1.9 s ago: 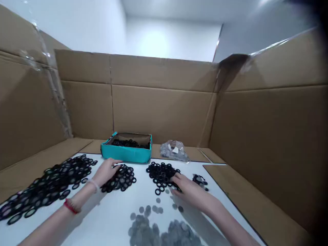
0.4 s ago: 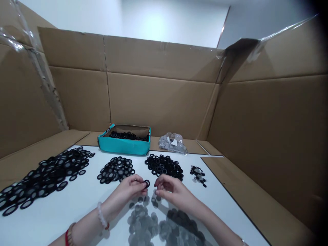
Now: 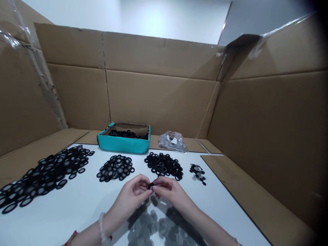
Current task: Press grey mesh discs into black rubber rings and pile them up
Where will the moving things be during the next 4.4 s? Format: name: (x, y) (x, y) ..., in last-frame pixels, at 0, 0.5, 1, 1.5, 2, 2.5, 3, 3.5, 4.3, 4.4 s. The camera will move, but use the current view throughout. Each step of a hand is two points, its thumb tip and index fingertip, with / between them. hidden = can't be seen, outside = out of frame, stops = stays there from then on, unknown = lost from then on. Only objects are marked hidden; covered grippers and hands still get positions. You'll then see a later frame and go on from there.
black rubber ring: (151, 186) (150, 187) (150, 192) stops
left hand: (154, 190)/(151, 186) (152, 183)/(147, 180) (150, 193)/(156, 189) (148, 188)/(153, 189) (152, 194)/(154, 187) (152, 190)/(150, 184) (153, 191)/(151, 186) (152, 191)/(150, 186) (155, 195)/(152, 190) (154, 194)/(151, 189)
right hand: (153, 187)/(153, 187) (151, 189)/(158, 196) (151, 194)/(155, 198) (155, 191)/(159, 198) (152, 196)/(158, 203) (153, 194)/(156, 199) (154, 193)/(161, 201) (152, 194)/(158, 203) stops

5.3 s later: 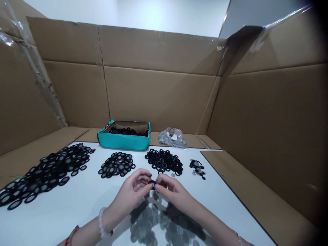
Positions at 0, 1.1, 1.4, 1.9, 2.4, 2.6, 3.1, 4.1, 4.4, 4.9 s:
left hand: (153, 183)/(151, 176) (154, 179)/(154, 184) (152, 178)/(153, 188) (148, 182)/(155, 183) (154, 182)/(154, 185) (153, 186)/(155, 190) (153, 189)/(151, 192) (154, 187)/(152, 182) (153, 186)/(152, 181) (124, 150)/(123, 149)
right hand: (155, 185)/(159, 192) (155, 180)/(159, 191) (156, 178)/(158, 190) (156, 180)/(154, 183) (152, 185)/(155, 188) (154, 190)/(157, 198) (153, 190)/(161, 203) (152, 188)/(159, 200) (154, 187)/(160, 199) (167, 193)/(165, 195)

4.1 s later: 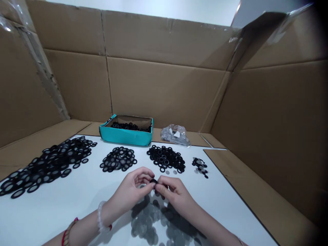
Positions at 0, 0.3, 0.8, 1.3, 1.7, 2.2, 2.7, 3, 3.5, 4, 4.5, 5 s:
black rubber ring: hidden hidden hidden hidden (170, 178) (167, 173) (164, 176) (158, 185) (143, 170) (148, 176) (152, 183) (151, 180)
grey mesh disc: hidden hidden hidden hidden hidden hidden hidden hidden hidden (155, 192) (153, 187) (152, 182)
left hand: (156, 184)/(154, 179) (155, 182)/(155, 177) (126, 145)/(125, 144) (80, 142)/(89, 137) (68, 141)/(74, 136) (95, 150)/(100, 150) (104, 141)/(106, 137) (156, 186)/(155, 180) (142, 170)/(144, 168) (148, 175)/(149, 177) (154, 186)/(155, 186) (152, 179)/(152, 184)
right hand: (154, 185)/(161, 197) (156, 184)/(163, 197) (169, 190)/(167, 192) (167, 180)/(159, 176) (170, 178)/(168, 182) (170, 179)/(168, 180) (167, 169)/(166, 170) (159, 178)/(159, 177) (158, 222)/(151, 205) (156, 195)/(154, 191) (154, 183)/(158, 186) (154, 182)/(162, 188)

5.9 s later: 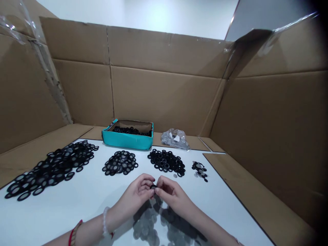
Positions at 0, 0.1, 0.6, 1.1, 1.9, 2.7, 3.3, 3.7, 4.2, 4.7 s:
right hand: (156, 188)/(161, 193) (156, 188)/(163, 194) (156, 192)/(162, 199) (156, 191)/(161, 199) (157, 192)/(164, 199) (156, 191)/(163, 201) (157, 191)/(166, 200) (156, 190)/(160, 199) (155, 188)/(164, 197) (155, 187)/(163, 198)

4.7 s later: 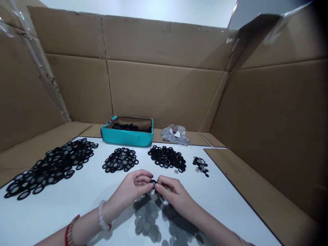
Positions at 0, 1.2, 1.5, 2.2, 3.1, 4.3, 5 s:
black rubber ring: hidden hidden hidden hidden (158, 173) (157, 178) (157, 180)
grey mesh disc: hidden hidden hidden hidden (161, 174) (157, 179) (157, 181)
left hand: (156, 185)/(153, 178) (149, 183)/(157, 185) (154, 179)/(158, 178) (150, 153)/(151, 152) (160, 173)/(158, 171) (159, 182)/(159, 176) (160, 183)/(157, 176)
right hand: (155, 184)/(164, 195) (158, 180)/(162, 191) (156, 183)/(162, 191) (158, 207)/(151, 208) (161, 174)/(161, 171) (158, 179)/(162, 185) (161, 180)/(167, 187)

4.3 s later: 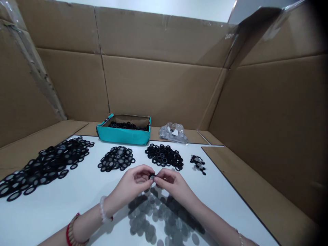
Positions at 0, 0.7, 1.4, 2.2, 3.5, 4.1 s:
left hand: (155, 181)/(155, 175) (155, 183)/(153, 175) (150, 181)/(155, 173) (153, 178)/(153, 170) (156, 178)/(153, 177) (154, 173)/(154, 170)
right hand: (154, 178)/(157, 184) (156, 179)/(162, 187) (155, 183)/(160, 188) (156, 181)/(163, 188) (156, 179)/(160, 186) (157, 174)/(159, 182)

